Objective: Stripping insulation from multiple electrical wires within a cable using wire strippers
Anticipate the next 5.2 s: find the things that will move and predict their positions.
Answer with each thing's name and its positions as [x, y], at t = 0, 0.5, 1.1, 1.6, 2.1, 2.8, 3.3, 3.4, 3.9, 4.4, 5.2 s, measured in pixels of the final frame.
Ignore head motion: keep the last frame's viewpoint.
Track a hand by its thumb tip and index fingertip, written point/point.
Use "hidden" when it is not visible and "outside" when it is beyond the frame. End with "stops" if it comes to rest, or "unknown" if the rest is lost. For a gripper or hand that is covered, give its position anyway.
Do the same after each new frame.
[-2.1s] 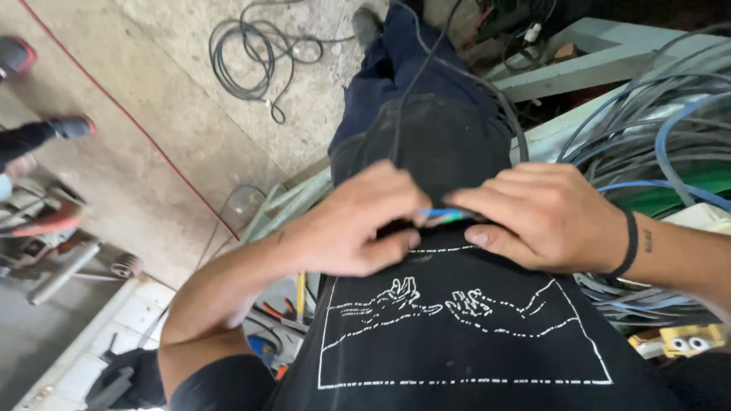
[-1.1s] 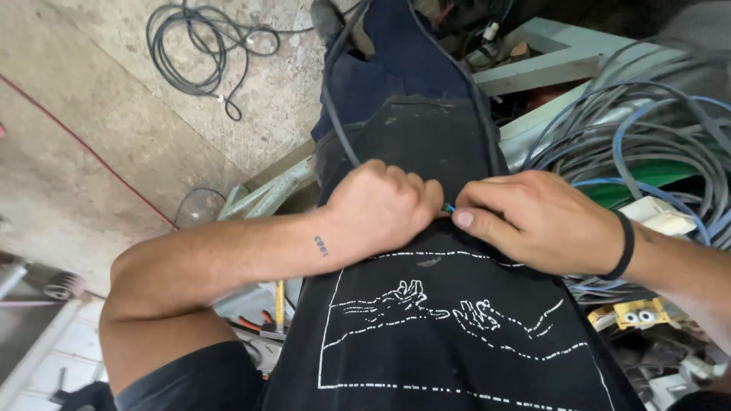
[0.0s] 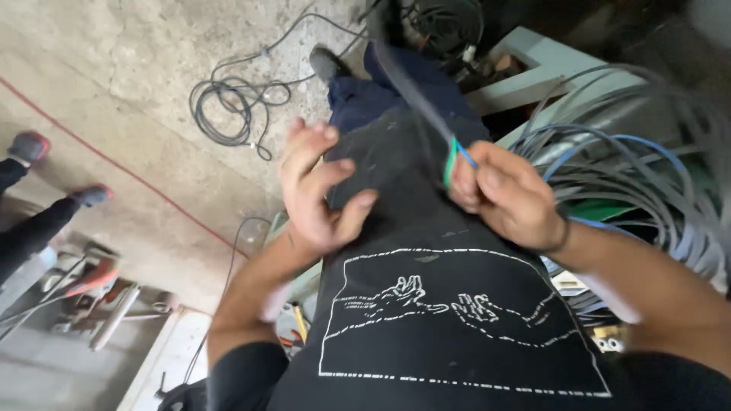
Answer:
black cable with exposed colored wires: [455, 154] [403, 182] [404, 186] [370, 176] [376, 220] [375, 228] [370, 207] [377, 206] [387, 179] [394, 173] [385, 138]
left hand: [395, 201]/[378, 160] [384, 211]/[375, 199] [373, 217]/[362, 207] [353, 202]/[357, 200] [344, 242]/[350, 225] [359, 235]/[347, 229] [356, 215]/[374, 224] [360, 212]/[379, 221] [371, 198]/[373, 188] [371, 179]/[379, 174] [369, 153]/[373, 160]
right hand: [482, 181]/[460, 194] [422, 150]/[442, 184] [428, 158]/[451, 191] [376, 183]/[376, 163] [401, 211]/[396, 205] [386, 220]/[387, 210] [371, 208]/[371, 192] [380, 207]/[378, 183] [398, 179]/[401, 165] [410, 177]/[415, 175] [404, 134]/[407, 125]

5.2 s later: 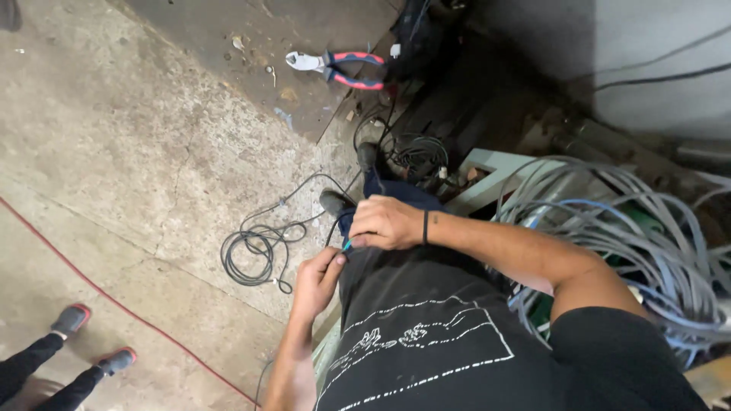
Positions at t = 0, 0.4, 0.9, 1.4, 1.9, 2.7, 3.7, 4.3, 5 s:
black cable with exposed colored wires: [346, 245] [328, 232] [323, 213] [371, 163] [381, 152] [311, 139] [279, 139] [267, 162] [291, 155]
left hand: [340, 258]/[344, 263] [320, 265]/[322, 267] [297, 286]/[302, 295] [383, 196]/[390, 199] [390, 160]/[393, 164] [331, 144]/[337, 140] [289, 162]/[306, 170] [280, 180]/[295, 179] [293, 168]/[298, 181]
right hand: [352, 240]/[357, 234] [431, 124]/[432, 124] [409, 97]/[409, 88] [415, 97]/[411, 103] [403, 123]/[395, 130] [374, 197]/[368, 199] [390, 167]/[396, 167] [515, 101]/[505, 89] outside

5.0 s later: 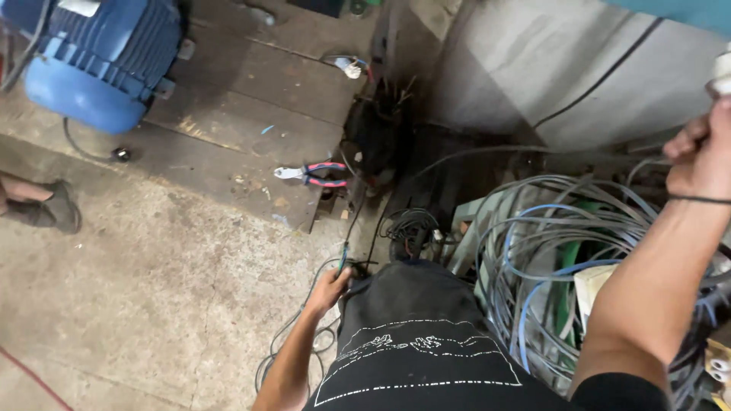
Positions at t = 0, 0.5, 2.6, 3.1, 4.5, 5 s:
black cable with exposed colored wires: [345, 256] [316, 263] [343, 260] [377, 273] [379, 272] [374, 265]
left hand: [348, 271]/[353, 282] [313, 282]/[322, 292] [342, 276]/[353, 282] [376, 289]/[377, 301] [378, 283]/[383, 293] [375, 279]/[370, 297]
right hand: [730, 103]/[716, 94] outside unknown

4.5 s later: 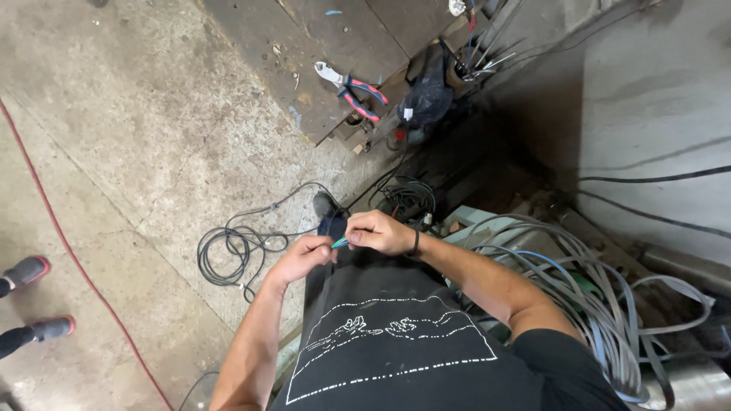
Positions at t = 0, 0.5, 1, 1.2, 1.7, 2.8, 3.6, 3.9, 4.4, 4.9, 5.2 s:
left hand: [332, 249]/[331, 261] [331, 244]/[317, 257] [333, 245]/[317, 258] [332, 248]/[317, 261] [331, 247]/[320, 257] [328, 250]/[323, 254] [326, 249]/[326, 247] [327, 254]/[332, 250] [329, 255]/[328, 258] stops
right hand: [349, 235]/[354, 247] [343, 229]/[358, 231] [344, 237]/[352, 244] [340, 237]/[354, 240] [341, 237]/[354, 243] [339, 240]/[350, 242] [339, 236]/[347, 241] [341, 237]/[342, 250] [345, 245]/[359, 252] [347, 237]/[351, 249] [345, 243]/[354, 256]

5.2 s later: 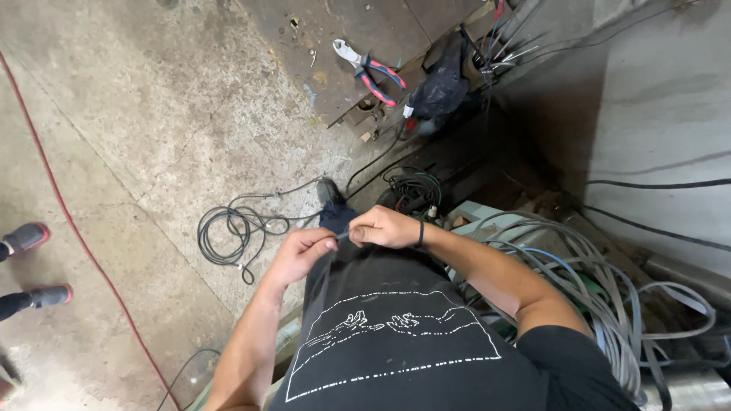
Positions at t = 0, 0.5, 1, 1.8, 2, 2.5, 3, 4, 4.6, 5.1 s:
black cable with exposed colored wires: [343, 235] [338, 229] [340, 233] [341, 224] stops
left hand: [332, 243]/[337, 249] [296, 242]/[297, 254] [326, 241]/[327, 244] [333, 229]/[337, 240] [332, 229]/[338, 239] [333, 226]/[324, 234] [330, 231]/[325, 238] [326, 231]/[318, 236] [324, 231]/[319, 234] [325, 235]/[332, 230]
right hand: [351, 232]/[359, 246] [358, 229]/[354, 232] [358, 229]/[350, 228] [352, 222]/[344, 226] [352, 220]/[345, 226] [347, 217]/[344, 215] [352, 218]/[347, 215] [349, 219]/[345, 215] [347, 219]/[344, 215] [356, 217]/[346, 220]

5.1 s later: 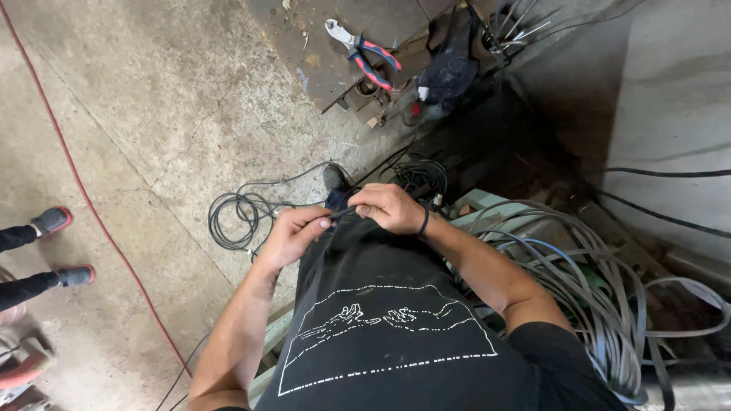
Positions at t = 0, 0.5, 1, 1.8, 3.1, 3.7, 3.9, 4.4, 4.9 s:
black cable with exposed colored wires: [342, 212] [341, 214] [341, 204] [340, 207] [344, 218] [345, 207] [347, 212] [348, 198] [340, 195]
left hand: [327, 223]/[335, 218] [326, 222]/[334, 218] [333, 209]/[320, 221] [322, 220]/[320, 220] [333, 226]/[335, 240] [334, 215]/[334, 215] [335, 223]/[344, 230] [338, 210]/[346, 208] [325, 201]/[322, 209]
right hand: [358, 206]/[349, 208] [359, 207]/[349, 212] [353, 200]/[349, 195] [358, 202]/[354, 197] [357, 213]/[349, 211] [355, 205]/[353, 201] [359, 207]/[348, 205] [360, 195]/[351, 193] [349, 198]/[343, 187]

